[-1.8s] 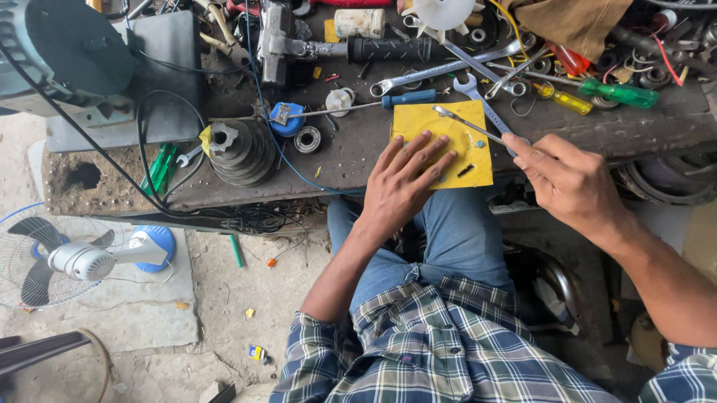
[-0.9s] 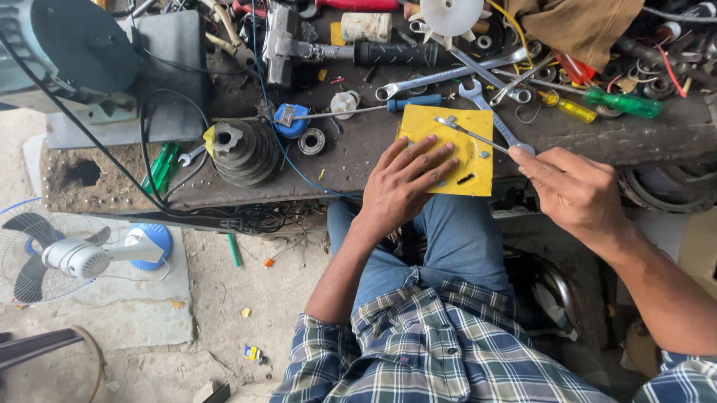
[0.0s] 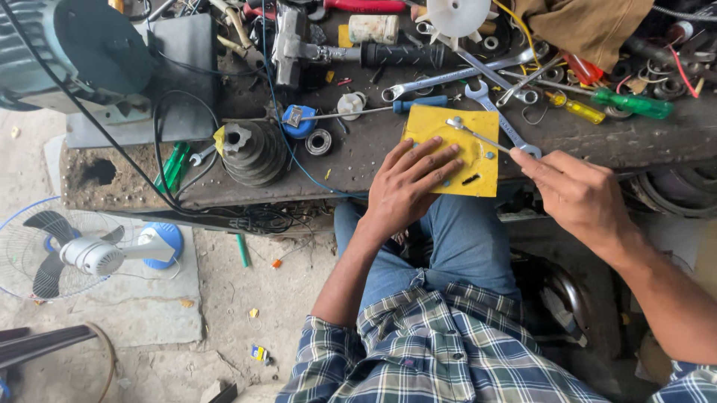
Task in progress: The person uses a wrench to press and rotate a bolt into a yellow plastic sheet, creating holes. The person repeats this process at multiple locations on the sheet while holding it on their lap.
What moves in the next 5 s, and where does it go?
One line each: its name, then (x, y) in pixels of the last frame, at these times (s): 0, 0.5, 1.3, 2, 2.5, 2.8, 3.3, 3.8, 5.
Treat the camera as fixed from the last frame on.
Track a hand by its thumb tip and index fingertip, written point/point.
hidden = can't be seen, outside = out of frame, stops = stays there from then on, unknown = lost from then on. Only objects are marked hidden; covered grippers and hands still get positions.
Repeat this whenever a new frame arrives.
yellow square sheet with bolts: (449, 151) (451, 152) (458, 151) (461, 154) (463, 152) (461, 152) (456, 161) (461, 161) (462, 159)
silver open-ended wrench: (499, 147) (508, 147) (510, 147) (513, 143) (512, 141) (505, 143) (495, 155) (485, 192) (490, 185)
left hand: (437, 188)/(461, 157) (438, 190)/(463, 159) (456, 189)/(476, 156) (449, 191)/(474, 161) (459, 194)/(478, 159) (467, 209)/(475, 168) (440, 204)/(456, 183) (417, 187)/(415, 177) (420, 186)/(419, 178)
right hand: (535, 175)/(519, 155) (546, 171)/(534, 151) (541, 180)/(532, 157) (533, 175)/(525, 150) (530, 172)/(524, 148) (531, 171)/(523, 148) (515, 181)/(508, 155) (509, 217)/(501, 192) (510, 211)/(503, 189)

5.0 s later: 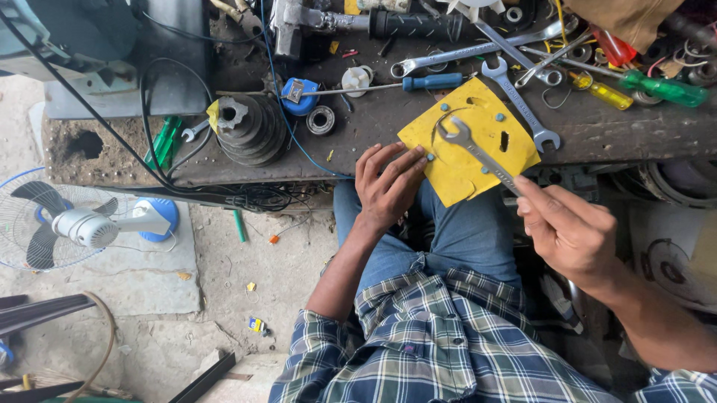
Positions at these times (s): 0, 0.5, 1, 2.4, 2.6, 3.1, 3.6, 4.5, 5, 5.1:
silver open-ended wrench: (497, 170) (493, 174) (629, 162) (544, 154) (541, 154) (538, 166) (540, 155) (545, 142) (548, 151) (529, 145)
left hand: (423, 168)/(423, 160) (423, 167)/(423, 160) (453, 183)/(469, 170) (452, 173)/(484, 148) (449, 172)/(482, 147) (451, 170)/(483, 147) stops
right hand: (516, 198)/(511, 175) (506, 204)/(505, 179) (599, 204)/(606, 159) (561, 179)/(551, 145) (559, 187)/(550, 153) (554, 190)/(548, 157) (554, 182)/(546, 148) (549, 171)/(544, 136) (553, 176)/(546, 142) (547, 180)/(538, 148)

